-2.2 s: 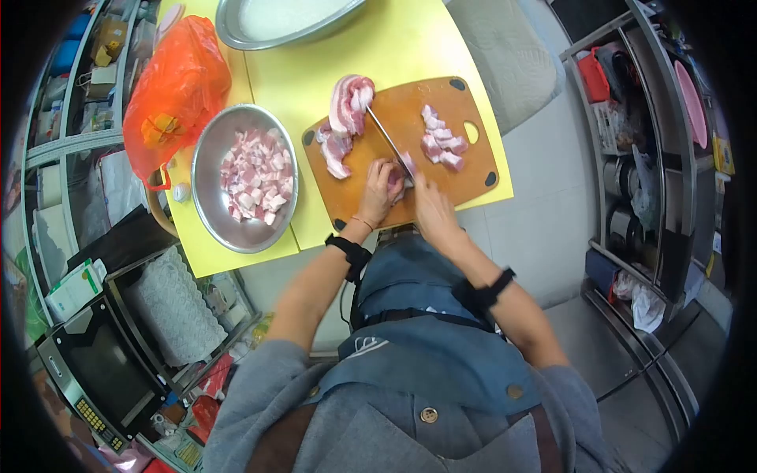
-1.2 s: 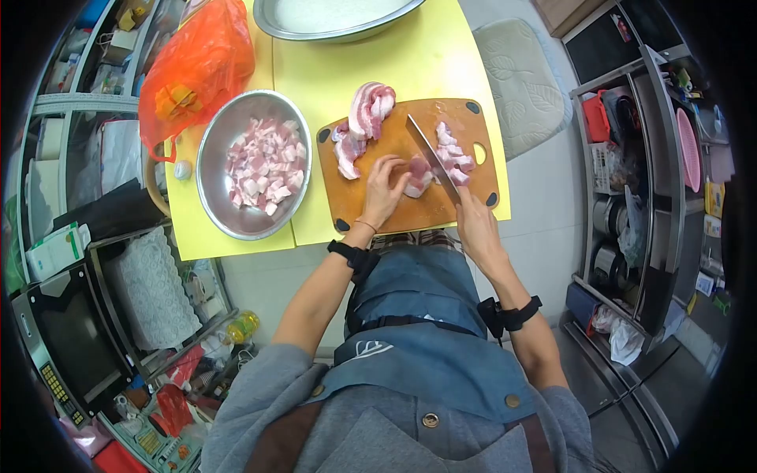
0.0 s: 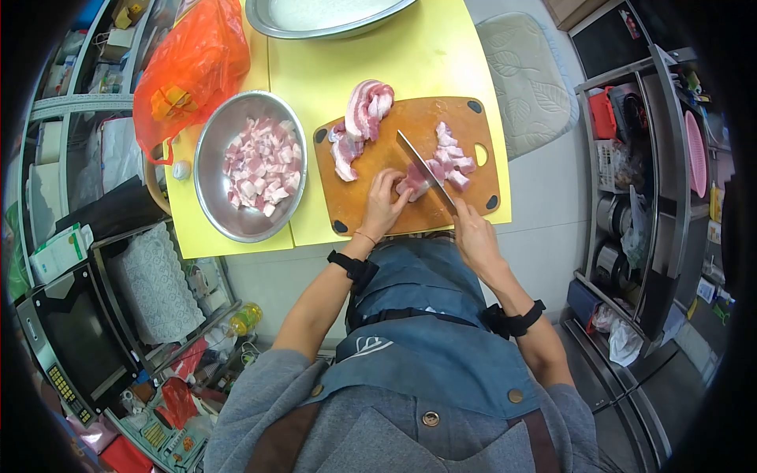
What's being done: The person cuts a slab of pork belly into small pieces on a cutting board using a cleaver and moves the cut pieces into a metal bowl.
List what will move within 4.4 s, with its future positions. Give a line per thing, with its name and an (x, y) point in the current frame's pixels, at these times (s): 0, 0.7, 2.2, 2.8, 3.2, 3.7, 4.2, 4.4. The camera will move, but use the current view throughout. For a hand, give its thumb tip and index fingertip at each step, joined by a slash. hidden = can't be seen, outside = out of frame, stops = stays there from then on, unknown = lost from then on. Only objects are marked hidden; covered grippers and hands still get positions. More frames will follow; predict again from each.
cleaver with green handle: (432, 180) (423, 198) (464, 193) (468, 206) (457, 201) (461, 205) (433, 185) (429, 181)
left hand: (408, 190)/(401, 178) (412, 197)/(406, 185) (299, 186)/(296, 170) (424, 182)/(418, 167) (414, 190)/(411, 178) (415, 175)/(416, 164) (417, 181)/(412, 173) (418, 179)/(412, 173)
right hand: (459, 221)/(454, 203) (458, 240)/(451, 219) (475, 224)/(478, 209) (481, 238)/(485, 223) (474, 234)/(475, 219) (478, 239)/(480, 222) (458, 223)/(458, 210) (453, 222)/(451, 204)

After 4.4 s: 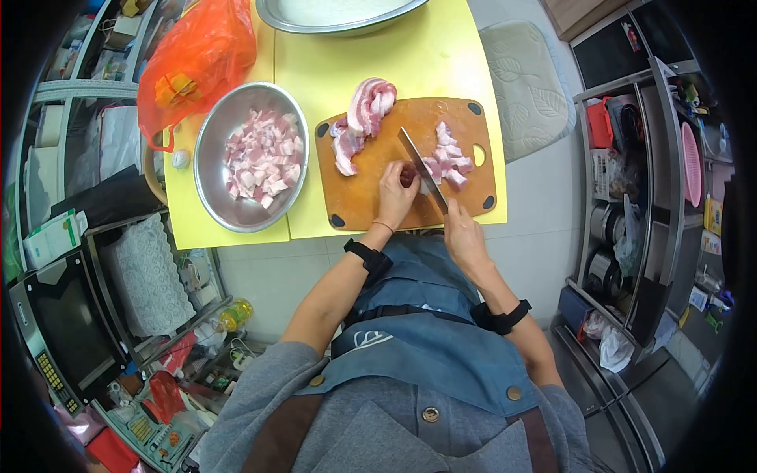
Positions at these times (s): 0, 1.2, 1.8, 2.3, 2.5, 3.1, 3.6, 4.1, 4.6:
cleaver with green handle: (428, 177) (430, 179) (437, 182) (502, 198) (490, 195) (443, 181) (278, 144) (484, 171) (494, 183)
short chunk of pork belly: (412, 176) (410, 173) (388, 172) (398, 164) hidden hidden hidden hidden hidden
pile of chopped pork pieces: (450, 157) (450, 157) (450, 157) (450, 157) (455, 165) (424, 153) (256, 162) hidden hidden
left hand: (416, 176)/(411, 170) (419, 174)/(413, 168) (394, 162)/(388, 156) (403, 170)/(399, 149) (430, 187)/(426, 141) (420, 173)/(414, 135) (252, 190)/(222, 169) (378, 107)/(353, 100) (426, 166)/(411, 138)
right hand: (450, 218)/(448, 201) (452, 225)/(449, 201) (456, 215)/(457, 197) (500, 220)/(503, 211) (489, 216)/(492, 206) (450, 205)/(451, 183) (304, 162)/(299, 143) (488, 200)/(490, 186) (499, 209)/(501, 203)

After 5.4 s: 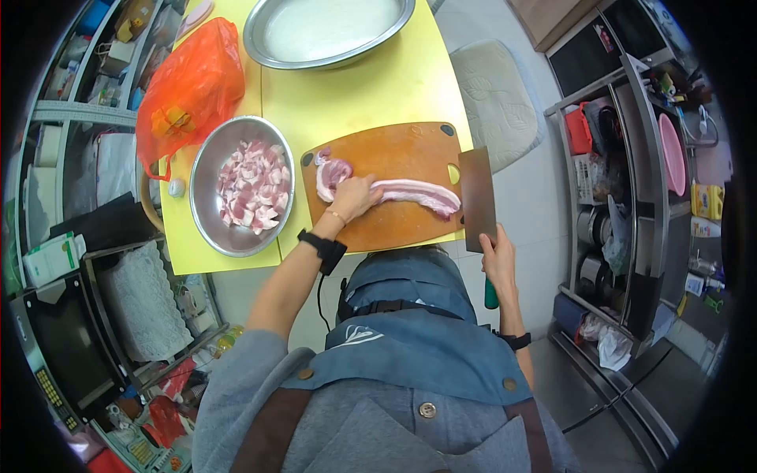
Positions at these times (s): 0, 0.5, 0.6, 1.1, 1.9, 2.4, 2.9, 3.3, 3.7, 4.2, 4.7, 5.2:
cleaver with green handle: (479, 213) (482, 205) (480, 206) (431, 174) (422, 175) (421, 170) (437, 167) (414, 171) (422, 188) (411, 171) (408, 159) (407, 163)
long pork belly strip: (381, 189) (380, 198) (374, 199) (360, 197) (356, 195) (354, 195) stops
left hand: (381, 191)/(371, 183) (431, 203)/(436, 183) (423, 196)/(423, 177) (416, 189)/(410, 171) (422, 190)/(421, 170) (417, 185)/(414, 173) (415, 184)/(412, 174) (414, 190)/(410, 177) (414, 193)/(412, 170) (410, 187)/(406, 177) (410, 189)/(407, 178) (410, 199)/(408, 187)
right hand: (484, 235)/(486, 229) (486, 234)/(488, 224) (485, 234)/(487, 224) (449, 218)/(449, 202) (443, 226)/(443, 204) (440, 217)/(439, 199) (451, 211)/(450, 195) (442, 219)/(439, 201) (447, 235)/(444, 214) (435, 216)/(432, 199) (428, 198)/(426, 179) (428, 201)/(427, 183)

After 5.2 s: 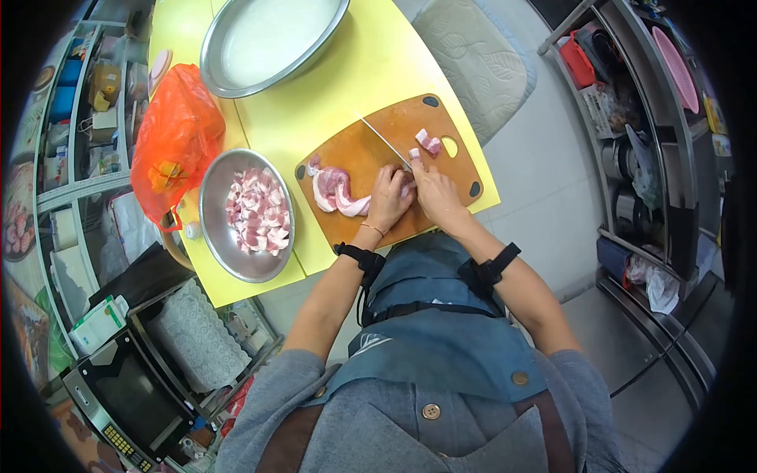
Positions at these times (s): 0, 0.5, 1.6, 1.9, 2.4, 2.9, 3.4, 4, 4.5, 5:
cleaver with green handle: (394, 150) (415, 164) (380, 161) (399, 171) (412, 168) (409, 169) (400, 180) (396, 186) (370, 164) (408, 164)
left hand: (409, 186)/(403, 174) (401, 180)/(388, 171) (397, 181)/(388, 170) (396, 181)/(389, 173) (394, 179)/(391, 176) (343, 166)/(343, 162) (395, 199)/(388, 190) (400, 194)/(392, 185) (399, 197)/(393, 189) (398, 186)/(388, 173)
right hand: (427, 185)/(420, 166) (454, 206)/(444, 187) (428, 196)/(415, 179) (435, 201)/(421, 181) (436, 188)/(429, 167) (434, 190)/(430, 171) (437, 211)/(428, 196) (438, 220)/(427, 202) (413, 200)/(403, 180) (439, 193)/(436, 182)

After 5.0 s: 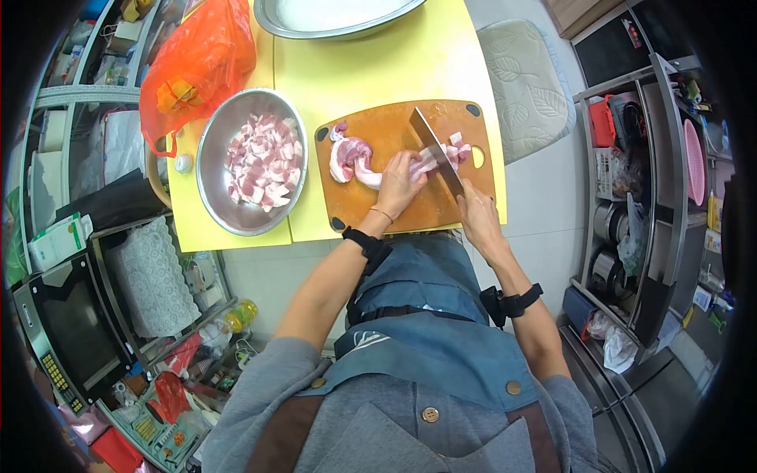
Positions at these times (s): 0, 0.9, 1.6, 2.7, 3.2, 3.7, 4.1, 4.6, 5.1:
cleaver with green handle: (441, 160) (429, 174) (435, 184) (434, 170) (414, 177) (392, 149) (428, 161) (408, 161) (414, 180)
left hand: (421, 178)/(416, 162) (421, 177)/(416, 163) (420, 178)/(414, 162) (411, 171)/(404, 162) (409, 185)/(406, 170) (408, 185)/(406, 173) stops
right hand: (462, 197)/(462, 185) (458, 220)/(455, 202) (468, 233)/(464, 215) (461, 220)/(458, 201) (450, 225)/(444, 205) (425, 193)/(420, 171) (451, 199)/(447, 180) (435, 208)/(432, 188) (436, 231)/(435, 208)

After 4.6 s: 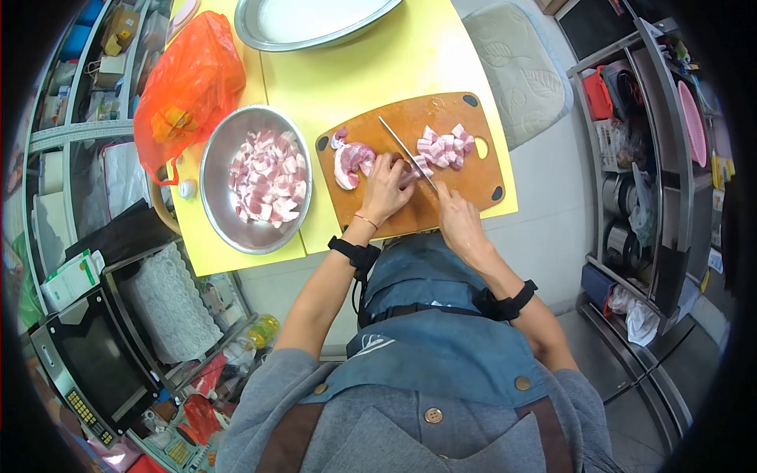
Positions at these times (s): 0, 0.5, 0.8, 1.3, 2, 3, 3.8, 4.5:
cleaver with green handle: (413, 161) (421, 179) (407, 160) (432, 167) (423, 171) (423, 164) (444, 170) (440, 171)
long pork belly strip: (365, 166) (366, 165) (364, 164) (369, 170) (374, 176) (379, 181) (391, 180) (391, 178)
left hand: (411, 181)/(405, 166) (409, 183)/(407, 169) (409, 185)/(407, 173) (396, 186)/(393, 169) (413, 192)/(409, 181) (403, 200)/(401, 177) (394, 189)/(390, 174) (398, 181)/(393, 167)
right hand: (445, 204)/(440, 185) (449, 227)/(445, 204) (434, 208)/(431, 187) (456, 205)/(455, 189) (458, 216)/(450, 193) (449, 198)/(446, 181) (468, 205)/(467, 189) (465, 205)/(462, 190)

